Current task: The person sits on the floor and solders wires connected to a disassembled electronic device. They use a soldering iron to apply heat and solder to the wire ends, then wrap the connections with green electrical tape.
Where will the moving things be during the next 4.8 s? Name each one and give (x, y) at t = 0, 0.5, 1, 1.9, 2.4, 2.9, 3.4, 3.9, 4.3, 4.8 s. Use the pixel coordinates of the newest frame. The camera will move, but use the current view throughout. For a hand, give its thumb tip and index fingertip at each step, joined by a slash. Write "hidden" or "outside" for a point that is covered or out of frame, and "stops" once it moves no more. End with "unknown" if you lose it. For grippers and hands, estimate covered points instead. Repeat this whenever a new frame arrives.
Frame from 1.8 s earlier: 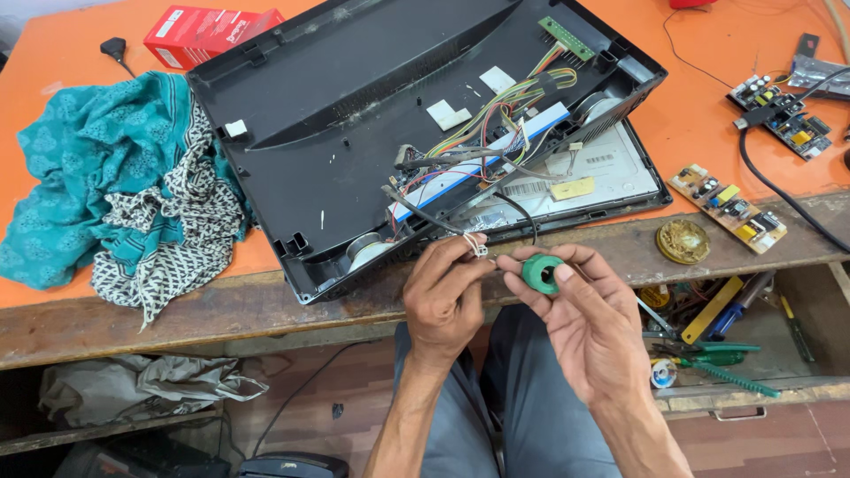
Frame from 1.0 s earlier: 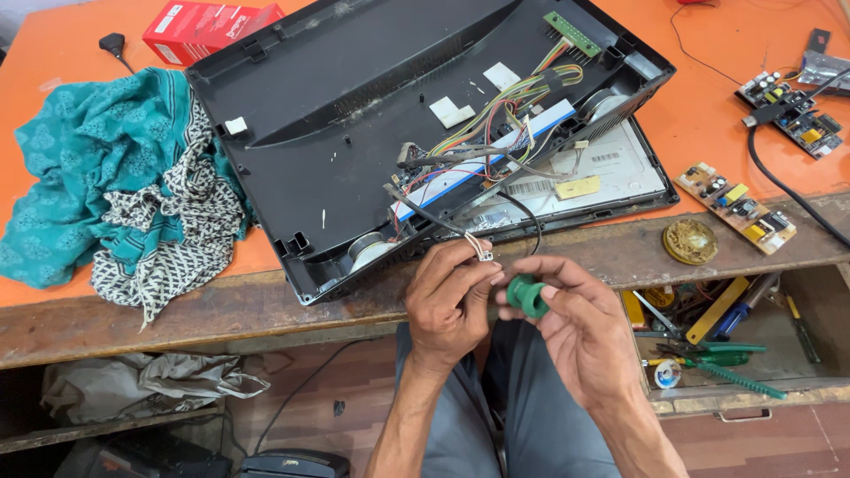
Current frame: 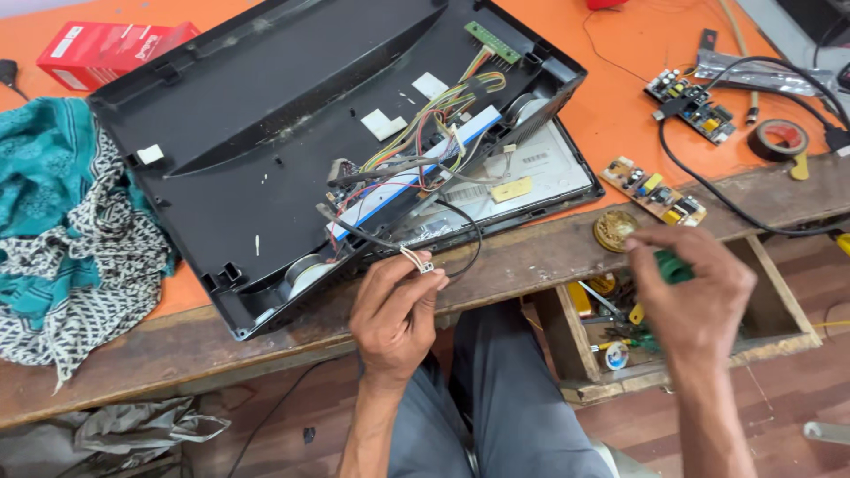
green solder wire spool: (672, 267) (675, 242) (682, 241) (581, 302) (503, 311) (492, 312) (481, 328) (480, 326) (483, 324) (484, 317)
left hand: (443, 276)/(438, 271) (446, 273)/(439, 270) (447, 273)/(441, 270) (430, 273)/(403, 270) stops
right hand: (633, 243)/(631, 236) (653, 222)/(657, 217) (650, 222)/(651, 216) (540, 276)/(544, 270) (463, 286)/(469, 284) (456, 283)/(462, 281) (454, 296)/(457, 290) stops

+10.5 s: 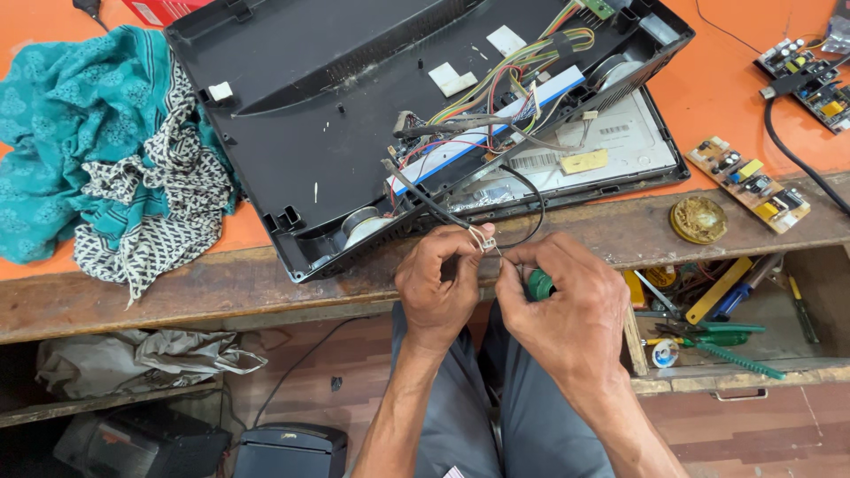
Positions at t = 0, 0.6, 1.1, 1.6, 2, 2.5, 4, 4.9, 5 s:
green solder wire spool: (538, 284) (540, 283) (738, 255) (776, 205) (639, 241) (638, 226) stops
yellow soldering iron: hidden hidden hidden outside outside outside (798, 301) (751, 244) (752, 243)
left hand: (483, 239)/(467, 245) (480, 240)/(468, 245) (482, 240)/(476, 241) (492, 244)/(487, 234) (484, 244)/(481, 236) (480, 245)/(475, 239) (489, 239)/(488, 231) stops
right hand: (508, 264)/(514, 259) (511, 262)/(517, 260) (690, 241)/(720, 214) (739, 217)/(755, 175) (625, 263)/(609, 215) outside (818, 300)/(835, 299) (739, 223)/(775, 236) (737, 225)/(774, 235)

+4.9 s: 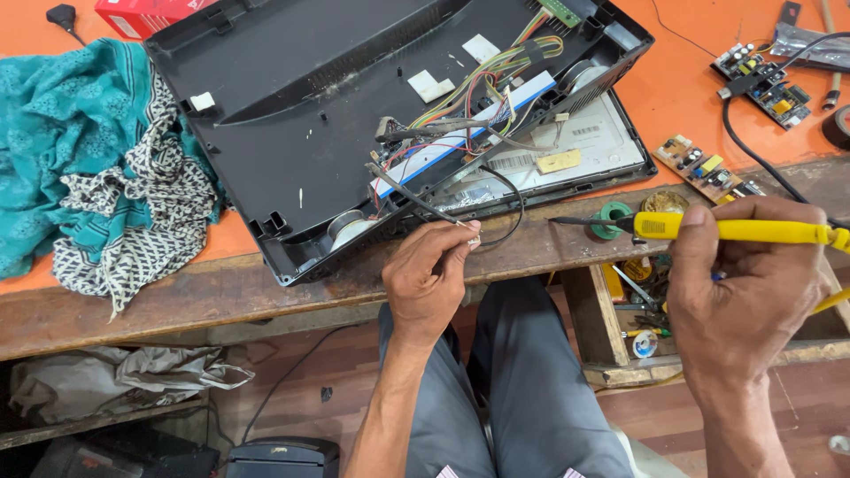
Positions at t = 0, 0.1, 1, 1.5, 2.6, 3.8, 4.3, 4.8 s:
yellow soldering iron: (711, 228) (712, 228) (711, 219) (718, 244) (655, 282) (651, 323) (627, 324) (618, 321)
right hand: (701, 211)/(734, 222) (700, 213)/(733, 221) (700, 196)/(732, 213) (743, 229)/(749, 241) (672, 267)/(700, 282) (658, 322)/(702, 334) (632, 320)/(683, 331) (609, 316)/(648, 314)

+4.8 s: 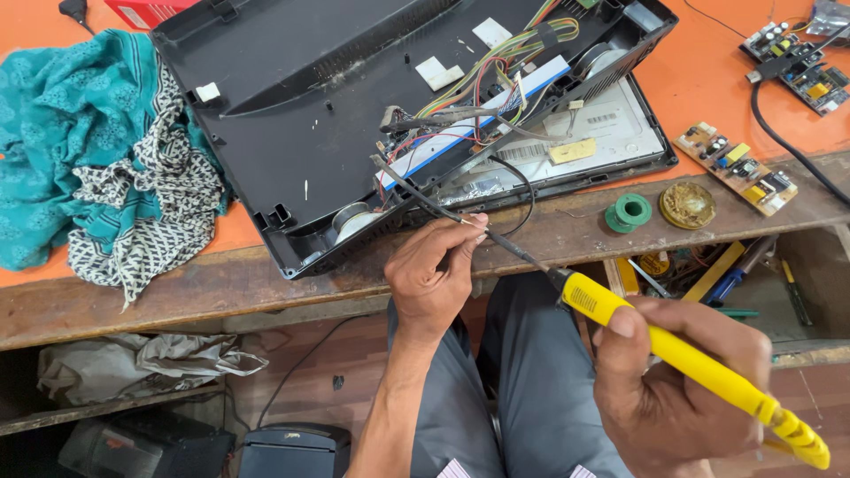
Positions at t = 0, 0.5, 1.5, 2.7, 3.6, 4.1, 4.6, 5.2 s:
yellow soldering iron: (631, 323) (631, 331) (629, 336) (644, 347) (620, 341) (619, 342) (616, 342) (625, 351)
right hand: (621, 316)/(664, 314) (626, 303)/(643, 302) (618, 320)/(642, 318) (634, 337)/(667, 325) (613, 327)/(641, 319) (613, 327)/(640, 320) (610, 330)/(637, 317) (632, 344)/(659, 331)

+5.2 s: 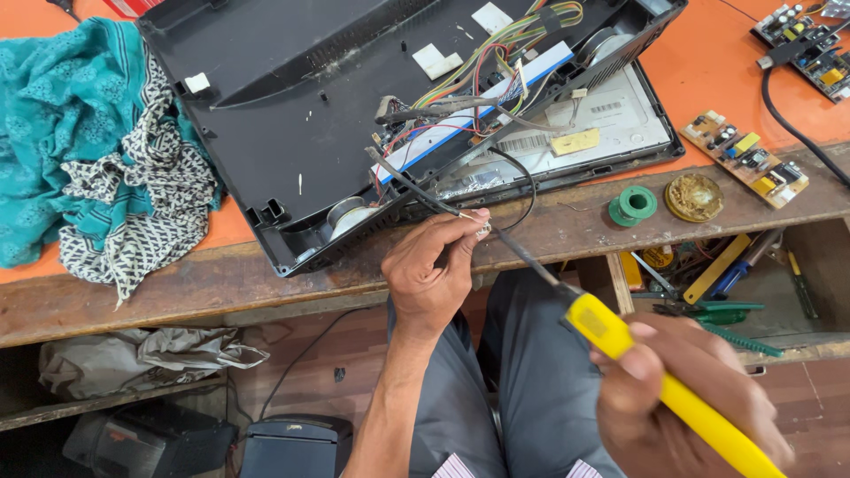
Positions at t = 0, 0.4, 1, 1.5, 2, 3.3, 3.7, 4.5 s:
yellow soldering iron: (628, 351) (650, 351) (607, 327) (620, 328) (651, 347) (632, 335) (652, 343) (632, 335)
right hand: (636, 344)/(664, 330) (660, 345)/(686, 340) (607, 308)/(622, 306) (622, 310)/(633, 307) (657, 340)/(670, 340) (642, 330)/(656, 320) (662, 338)/(676, 337) (643, 329)/(652, 326)

